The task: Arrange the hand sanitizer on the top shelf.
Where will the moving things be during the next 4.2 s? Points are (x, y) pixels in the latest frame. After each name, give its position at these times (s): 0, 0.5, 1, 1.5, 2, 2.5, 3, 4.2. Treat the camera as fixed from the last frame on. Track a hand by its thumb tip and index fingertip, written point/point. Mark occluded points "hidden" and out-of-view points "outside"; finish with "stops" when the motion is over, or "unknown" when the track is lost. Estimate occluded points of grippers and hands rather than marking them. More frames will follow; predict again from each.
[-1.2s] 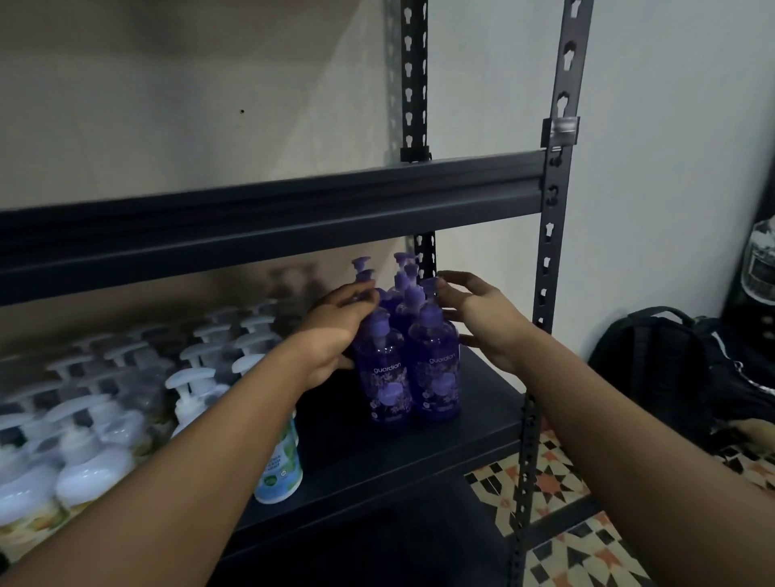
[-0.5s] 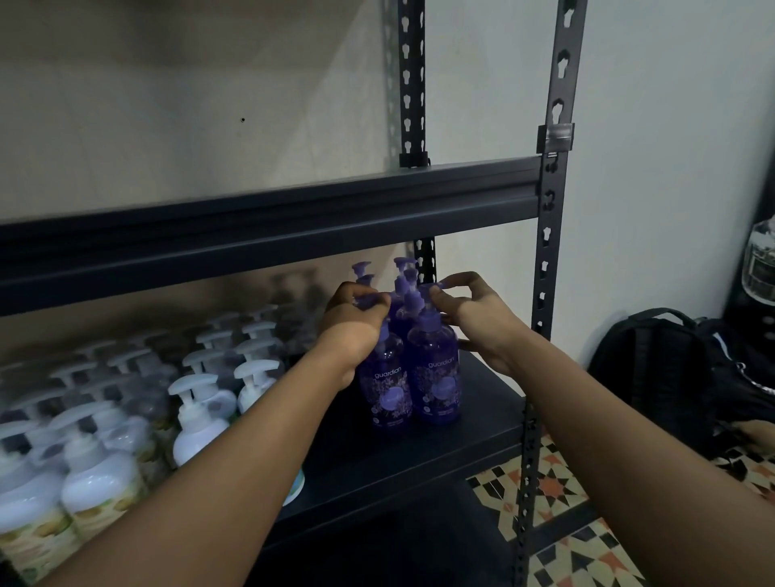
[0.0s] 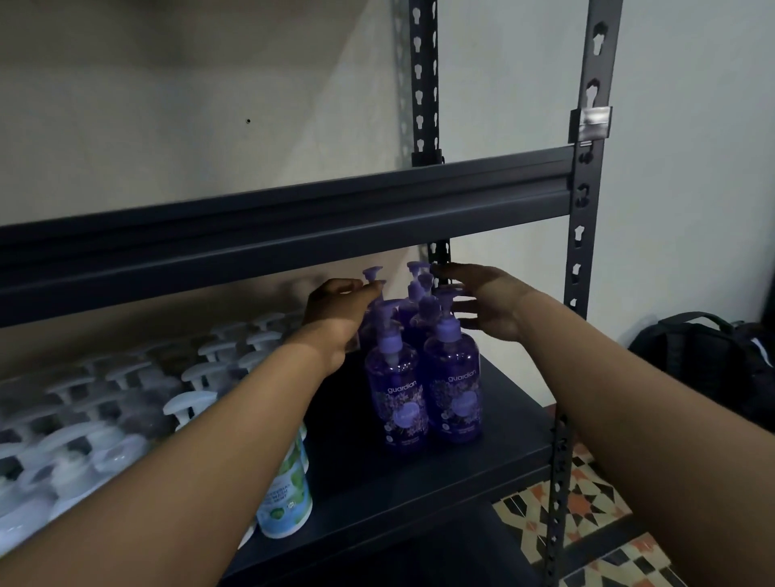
purple pump bottle: (369, 310) (369, 310) (369, 310) (369, 310) (368, 311) (368, 311) (367, 312) (295, 358)
purple pump bottle: (411, 312) (411, 312) (411, 312) (411, 312) (410, 311) (409, 310) (409, 311) (343, 329)
left hand: (381, 279)/(371, 280) (383, 282)/(385, 275) (378, 283)/(386, 275) (377, 266)/(364, 264) (380, 275)/(385, 274) (377, 273)/(389, 276) (378, 273)/(389, 280) outside
right hand: (431, 274)/(427, 279) (430, 286)/(421, 282) (442, 281)/(421, 279) (436, 267)/(427, 272) (432, 268)/(417, 272) (424, 259)/(416, 281) (424, 262)/(417, 284) (112, 413)/(173, 377)

